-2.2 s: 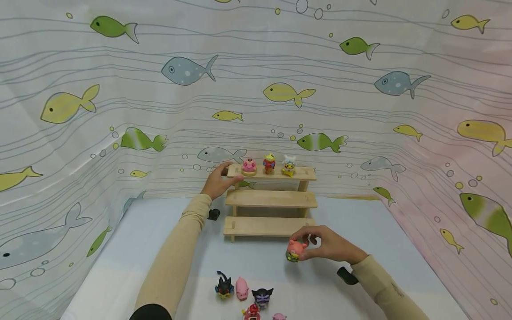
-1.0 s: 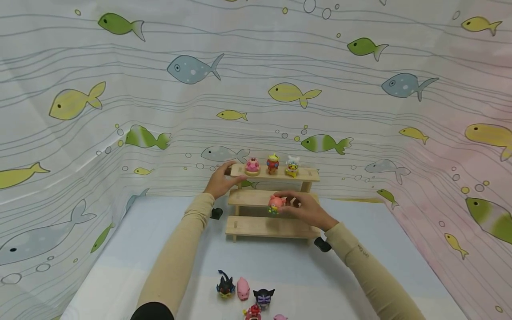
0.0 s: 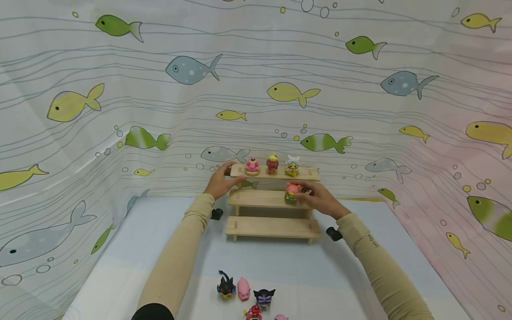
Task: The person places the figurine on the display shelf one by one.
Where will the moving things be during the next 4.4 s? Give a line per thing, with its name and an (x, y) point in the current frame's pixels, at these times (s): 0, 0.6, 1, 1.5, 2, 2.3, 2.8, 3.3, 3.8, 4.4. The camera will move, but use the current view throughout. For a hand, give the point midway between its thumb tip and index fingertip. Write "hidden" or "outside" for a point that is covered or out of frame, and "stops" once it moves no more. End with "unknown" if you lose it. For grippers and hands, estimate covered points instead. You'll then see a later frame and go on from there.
right hand: (288, 190) (289, 189) (288, 189) (299, 189) (300, 208) (291, 228) (282, 250) (273, 269) (261, 292) (258, 303)

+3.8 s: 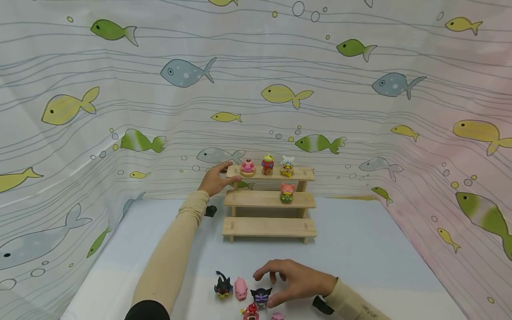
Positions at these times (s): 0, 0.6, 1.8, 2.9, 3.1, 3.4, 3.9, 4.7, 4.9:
purple figurine with pointed black ears: (261, 297) (261, 297) (260, 281) (264, 202) (264, 196) (264, 194) stops
right hand: (257, 291) (254, 302) (254, 285) (257, 203) (256, 196) (256, 191) stops

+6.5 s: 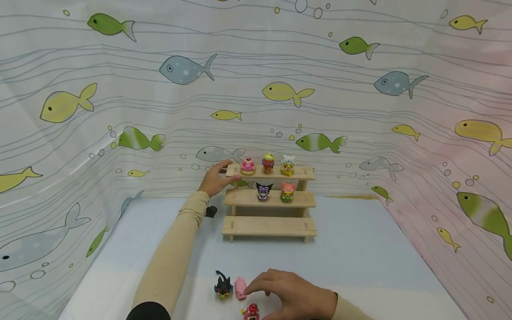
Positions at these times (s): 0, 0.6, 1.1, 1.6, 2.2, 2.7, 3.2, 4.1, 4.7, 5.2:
red and white bear figurine: (250, 313) (250, 313) (250, 314) (251, 314) (253, 311) (259, 265) (253, 221) (246, 190) (241, 186) (242, 188)
left hand: (231, 169) (231, 169) (230, 169) (226, 183) (229, 196) stops
right hand: (247, 310) (245, 319) (245, 319) (245, 319) (246, 315) (251, 269) (245, 227) (240, 193) (235, 188) (236, 188)

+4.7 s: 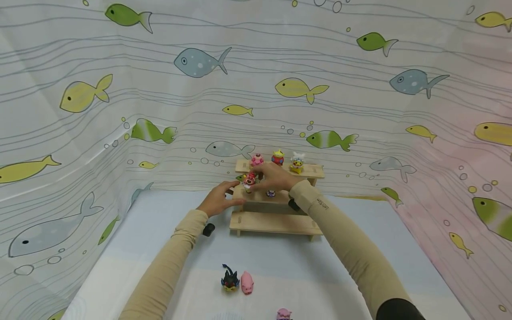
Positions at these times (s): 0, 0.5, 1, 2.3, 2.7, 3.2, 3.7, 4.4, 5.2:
right hand: (244, 183) (245, 183) (245, 185) (252, 187) (267, 232) (294, 284) (290, 310) (281, 316) (277, 317)

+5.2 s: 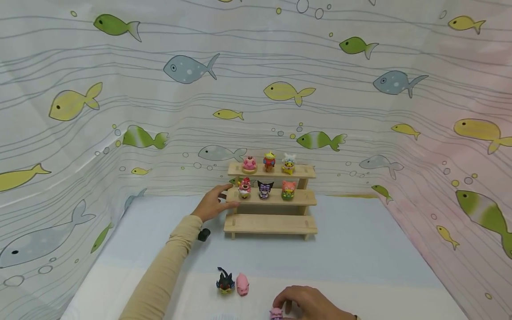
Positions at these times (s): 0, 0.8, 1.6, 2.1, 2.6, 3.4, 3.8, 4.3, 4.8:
small pink and purple figurine: (276, 315) (279, 268) (264, 234) (250, 219) (242, 218) stops
right hand: (272, 316) (274, 270) (258, 235) (244, 219) (237, 217) (238, 218) (242, 216) (241, 245) (239, 284)

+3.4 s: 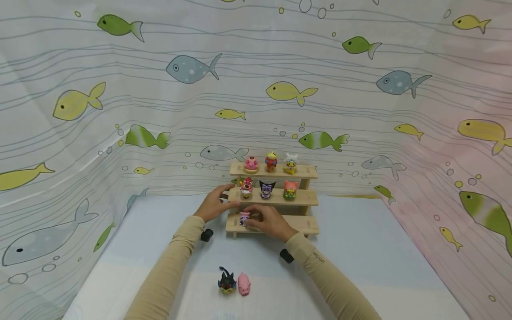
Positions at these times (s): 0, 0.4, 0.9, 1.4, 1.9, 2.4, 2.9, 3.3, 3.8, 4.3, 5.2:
spiky black and yellow figurine: (227, 282) (227, 282) (227, 282) (227, 282) (227, 282) (227, 282) (227, 282) (227, 281) (226, 280) (239, 255) (264, 215)
right hand: (240, 218) (244, 216) (243, 245) (240, 284) (230, 280) (224, 285) (220, 284) (219, 284) (219, 283) (233, 256) (258, 213)

